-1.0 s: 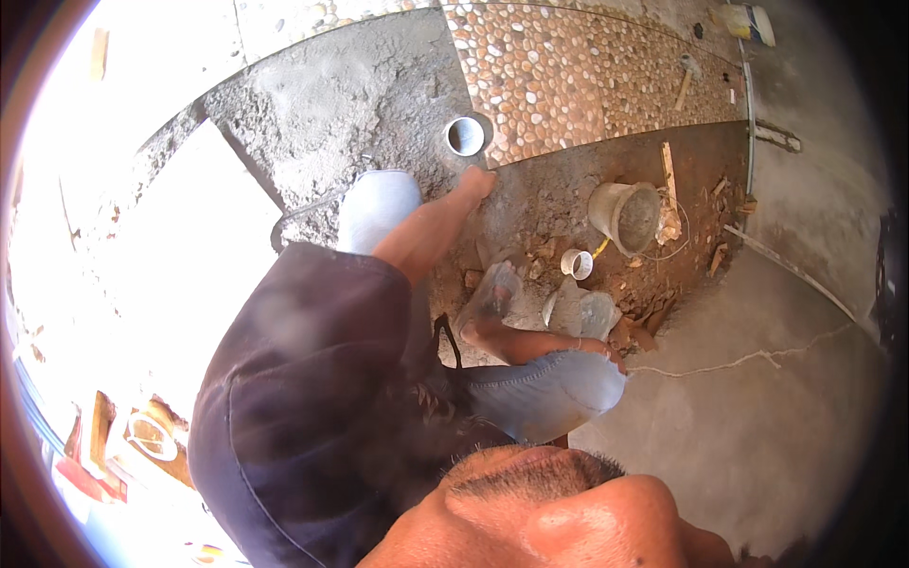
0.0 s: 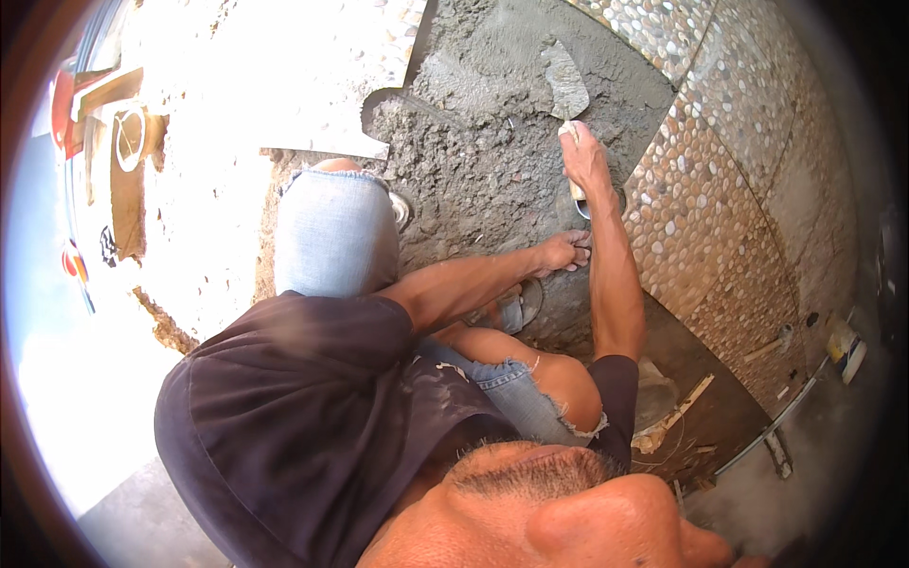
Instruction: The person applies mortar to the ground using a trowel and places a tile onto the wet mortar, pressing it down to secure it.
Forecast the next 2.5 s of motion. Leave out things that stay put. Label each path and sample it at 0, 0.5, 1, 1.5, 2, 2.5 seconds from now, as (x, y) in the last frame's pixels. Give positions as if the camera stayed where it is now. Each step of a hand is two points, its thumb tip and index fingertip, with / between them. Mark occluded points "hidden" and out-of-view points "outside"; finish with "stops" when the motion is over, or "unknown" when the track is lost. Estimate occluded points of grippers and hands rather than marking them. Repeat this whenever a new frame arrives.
steel trowel with wooden handle: (570, 102) (517, 155) (559, 276) (582, 311) (625, 283) (598, 283)
brown pebble-patterned tile: (693, 213) (693, 213) (663, 249) (678, 280) (701, 291) (703, 293)
left hand: (588, 256)/(595, 242) (589, 248)/(590, 241) (587, 234)/(586, 240) (634, 242)/(627, 249) (676, 251)/(663, 259) (677, 243)/(670, 253)
right hand: (564, 130)/(569, 129) (520, 184)/(518, 178) (540, 336)/(546, 315) (550, 345)/(555, 333) (589, 299)/(606, 298) (585, 308)/(580, 298)

